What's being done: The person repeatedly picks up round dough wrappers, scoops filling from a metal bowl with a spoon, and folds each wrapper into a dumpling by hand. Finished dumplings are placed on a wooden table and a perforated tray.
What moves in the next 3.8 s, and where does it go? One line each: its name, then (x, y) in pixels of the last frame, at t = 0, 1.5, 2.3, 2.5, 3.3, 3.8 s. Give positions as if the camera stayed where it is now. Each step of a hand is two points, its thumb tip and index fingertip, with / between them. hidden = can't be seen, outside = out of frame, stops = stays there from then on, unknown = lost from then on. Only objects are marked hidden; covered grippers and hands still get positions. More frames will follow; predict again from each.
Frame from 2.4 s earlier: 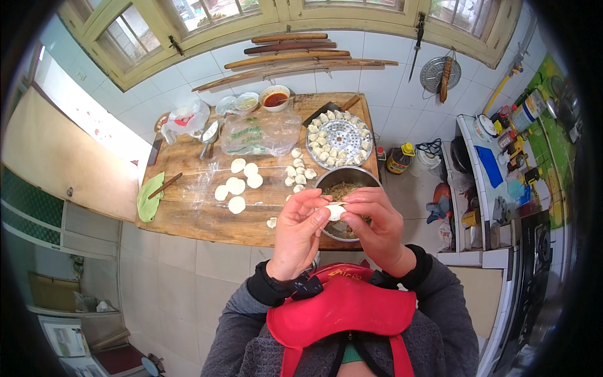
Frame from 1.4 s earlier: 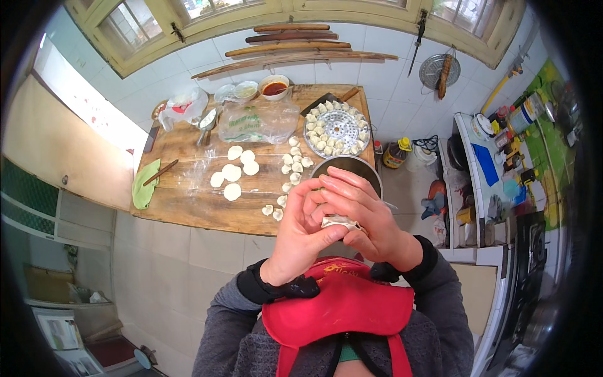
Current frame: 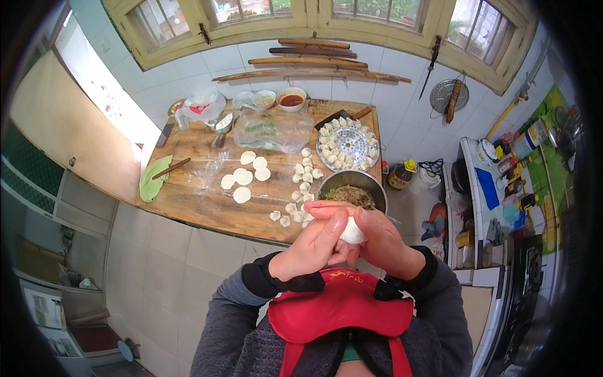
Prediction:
white dumpling: (351, 231) (356, 218) (343, 237) (343, 239) (335, 220) (324, 221)
left hand: (339, 214)/(358, 243) (345, 199)/(360, 218) (343, 227)/(352, 239) (341, 231)/(351, 239) (320, 196)/(350, 214) (313, 201)/(339, 215)
right hand: (355, 210)/(317, 212) (364, 192)/(331, 203) (345, 215)/(326, 224) (342, 220)/(326, 228) (340, 231)/(340, 208) (333, 222)/(334, 217)

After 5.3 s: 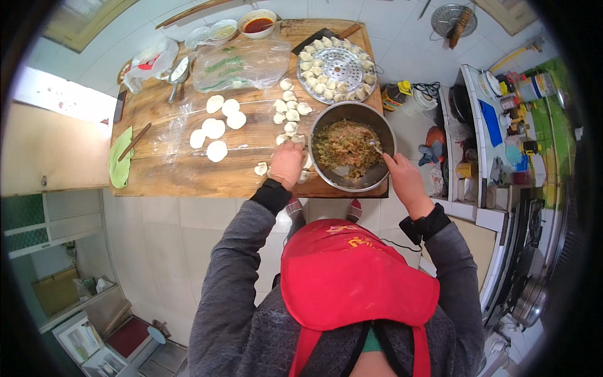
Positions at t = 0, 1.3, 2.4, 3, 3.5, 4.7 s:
round dough wrapper: hidden (284, 177) (286, 181) (330, 148) (337, 148) (341, 141)
metal spoon: (380, 152) (363, 182) (331, 163) (361, 156) (366, 156) (377, 148)
left hand: (302, 156)/(300, 151) (268, 171)/(272, 169) (278, 175)/(285, 169) (319, 137)/(331, 136) (324, 137)/(336, 132) (324, 127)/(336, 124)
right hand: (393, 170)/(387, 158) (375, 184)/(374, 185) (338, 170)/(334, 171) (376, 172)/(372, 169) (388, 173)/(385, 166) (389, 159)/(387, 154)

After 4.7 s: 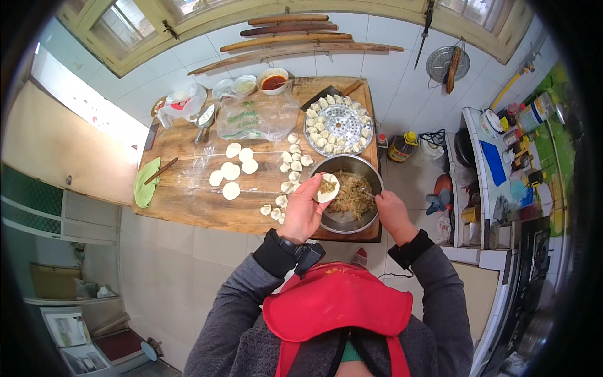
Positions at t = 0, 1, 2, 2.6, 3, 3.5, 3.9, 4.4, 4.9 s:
round dough wrapper: (327, 188) (339, 194) (345, 204) (349, 201) (349, 201) (342, 201) (339, 204) (334, 205) (338, 208)
left hand: (313, 176)/(325, 174) (327, 187)/(338, 179) (332, 186)/(349, 187) (340, 190)/(355, 183) (342, 193)/(355, 182) (346, 204)/(350, 189) (341, 205)/(339, 186) (335, 218)/(339, 199) (337, 220)/(333, 190)
right hand: (380, 206)/(378, 201) (353, 195)/(355, 190) (363, 219)/(356, 213) (359, 207)/(353, 192) (355, 205)/(352, 193) (351, 213)/(351, 205) (350, 211)/(351, 201) (346, 212)/(345, 199) (346, 217)/(356, 194)

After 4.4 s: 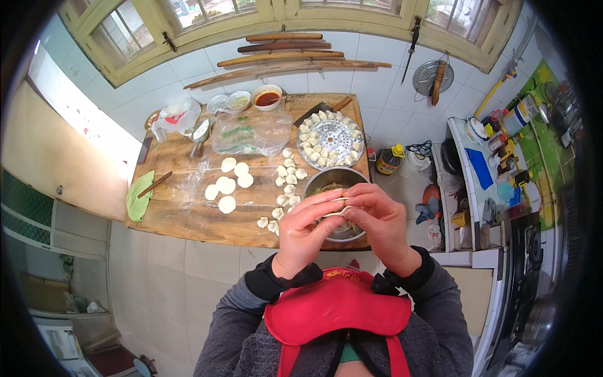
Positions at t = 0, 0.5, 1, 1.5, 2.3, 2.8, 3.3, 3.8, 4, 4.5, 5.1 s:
round dough wrapper: (336, 209) (341, 212) (341, 216) (336, 211) (350, 229) (346, 229) (342, 228) (339, 223) (344, 221) (340, 216) (336, 237)
left hand: (337, 222)/(341, 203) (339, 223)/(335, 195) (331, 216)/(326, 190) (322, 210)/(318, 186) (343, 235)/(325, 187) (346, 238)/(327, 184) (329, 218)/(347, 201) (325, 207)/(347, 243) (326, 203)/(346, 242) (331, 194)/(347, 225) (330, 216)/(345, 231)
right hand: (348, 215)/(347, 203) (349, 220)/(356, 198) (343, 221)/(355, 199) (345, 221)/(355, 212) (346, 253)/(330, 195) (338, 243)/(331, 207) (350, 217)/(334, 209) (342, 210)/(309, 202) (343, 204)/(305, 206) (319, 218)/(304, 201) (337, 222)/(318, 224)

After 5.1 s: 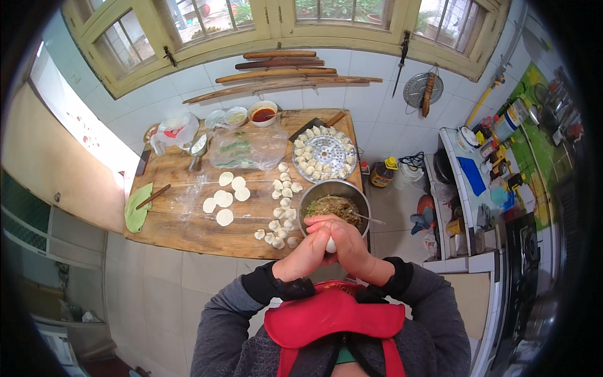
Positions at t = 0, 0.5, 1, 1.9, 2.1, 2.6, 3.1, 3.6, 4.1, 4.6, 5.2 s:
round dough wrapper: (331, 244) (336, 236) (321, 236) (303, 235) (299, 237) (291, 244) (288, 256) (262, 227) (262, 219) stops
metal spoon: (367, 218) (367, 218) (367, 218) (367, 218) (367, 218) (367, 218) (367, 218) (351, 210) (365, 220) (365, 230) (367, 233)
left hand: (325, 224)/(340, 239) (318, 212)/(350, 238) (329, 234)/(339, 251) (281, 220)/(314, 230) (276, 223)/(311, 230) (277, 240)/(299, 230) (288, 253)/(298, 247) (267, 228)/(262, 223) (243, 199)/(239, 198) (240, 200)/(237, 198) (242, 199)/(244, 201)
right hand: (332, 229)/(314, 232) (351, 218)/(311, 222) (324, 241)/(308, 231) (332, 240)/(329, 224) (316, 242)/(313, 232) (299, 248)/(296, 240) (296, 257)/(291, 252) (350, 218)/(345, 207) (373, 230)/(369, 222) (371, 237)/(369, 231) (380, 240)/(376, 234)

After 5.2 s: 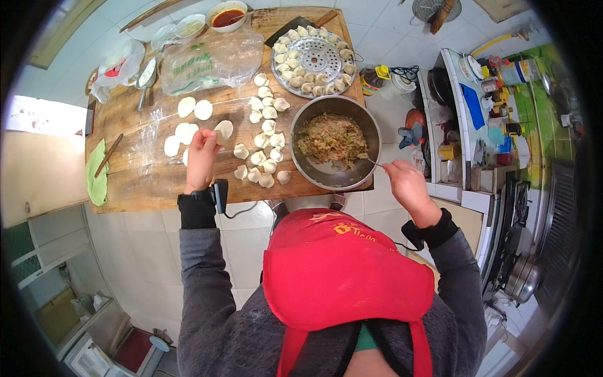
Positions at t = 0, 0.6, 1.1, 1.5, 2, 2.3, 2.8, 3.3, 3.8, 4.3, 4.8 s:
round dough wrapper: (222, 132) (265, 202) (280, 212) (296, 205) (333, 165) (344, 167) (338, 164) (340, 160) (342, 159) (317, 180) (319, 196)
metal spoon: (372, 161) (365, 161) (348, 177) (342, 178) (353, 158) (358, 163) (362, 165) (362, 167) (381, 170) (364, 140) (384, 152)
left hand: (211, 132)/(214, 133) (252, 200)/(255, 190) (273, 206)/(277, 196) (284, 197)/(291, 191) (308, 153)/(321, 148) (314, 150)/(332, 145) (316, 154)/(327, 142) (319, 153)/(331, 140) (315, 146)/(334, 139) (293, 162)/(306, 155) (295, 174)/(310, 164)
right hand: (392, 176)/(386, 168) (377, 167)/(376, 168) (367, 176)/(363, 173) (361, 177)/(357, 178) (376, 171)/(372, 165) (383, 177)/(379, 169) (387, 181)/(386, 172) (385, 184)/(383, 175) (404, 177)/(401, 170) (370, 144)/(367, 140) (327, 190)/(321, 169)

